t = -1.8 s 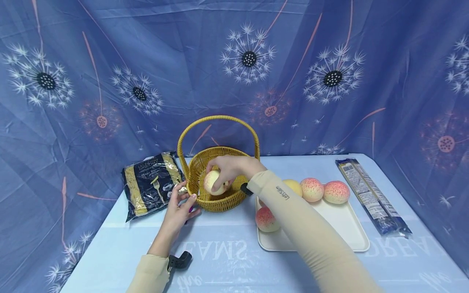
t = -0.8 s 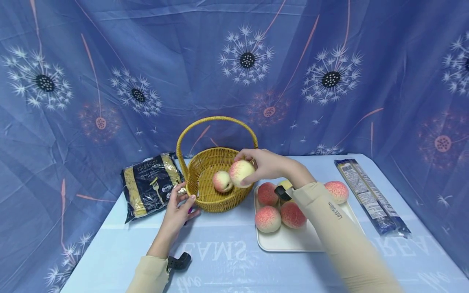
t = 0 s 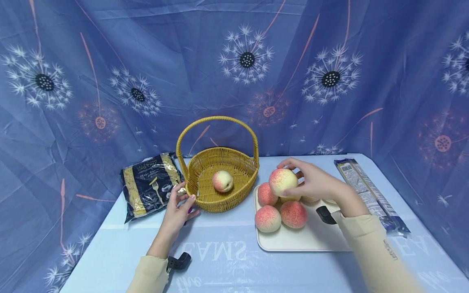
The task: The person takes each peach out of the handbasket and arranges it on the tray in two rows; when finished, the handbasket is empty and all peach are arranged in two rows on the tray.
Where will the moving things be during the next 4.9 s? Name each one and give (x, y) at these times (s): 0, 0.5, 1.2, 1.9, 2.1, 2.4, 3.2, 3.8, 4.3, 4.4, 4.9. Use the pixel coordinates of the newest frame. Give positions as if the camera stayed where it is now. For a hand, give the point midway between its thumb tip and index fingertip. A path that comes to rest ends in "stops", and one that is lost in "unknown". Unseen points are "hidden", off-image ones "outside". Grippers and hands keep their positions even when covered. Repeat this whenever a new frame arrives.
yellow-pink peach: (283, 182) (305, 193) (318, 206) (322, 212) stops
right hand: (281, 183) (304, 193) (318, 205) (322, 211) (321, 212) (320, 212) (319, 211) (322, 206) (302, 181) (294, 177) (255, 168)

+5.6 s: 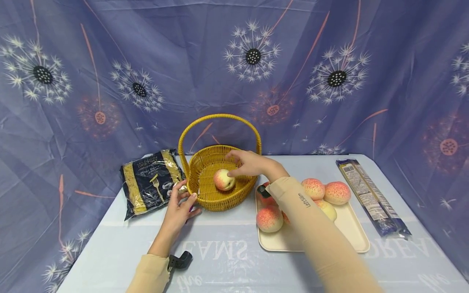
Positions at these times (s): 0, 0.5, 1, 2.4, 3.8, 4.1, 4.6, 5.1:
yellow-pink peach: (224, 180) (224, 180) (224, 179) (224, 175) (274, 165) (297, 171) (333, 186) (355, 206)
right hand: (225, 168) (215, 170) (216, 179) (216, 175) (269, 164) (293, 169) (330, 183) (353, 201)

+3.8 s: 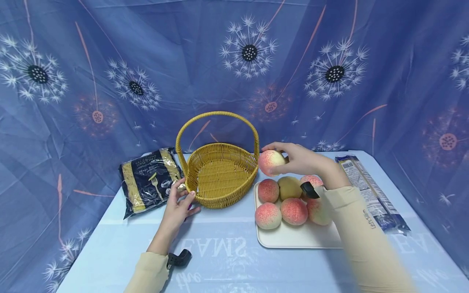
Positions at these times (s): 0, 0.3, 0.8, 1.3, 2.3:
yellow-pink peach: (272, 163) (295, 168) (332, 183) (354, 202) (349, 212)
right hand: (266, 162) (290, 166) (328, 179) (351, 197) (345, 210)

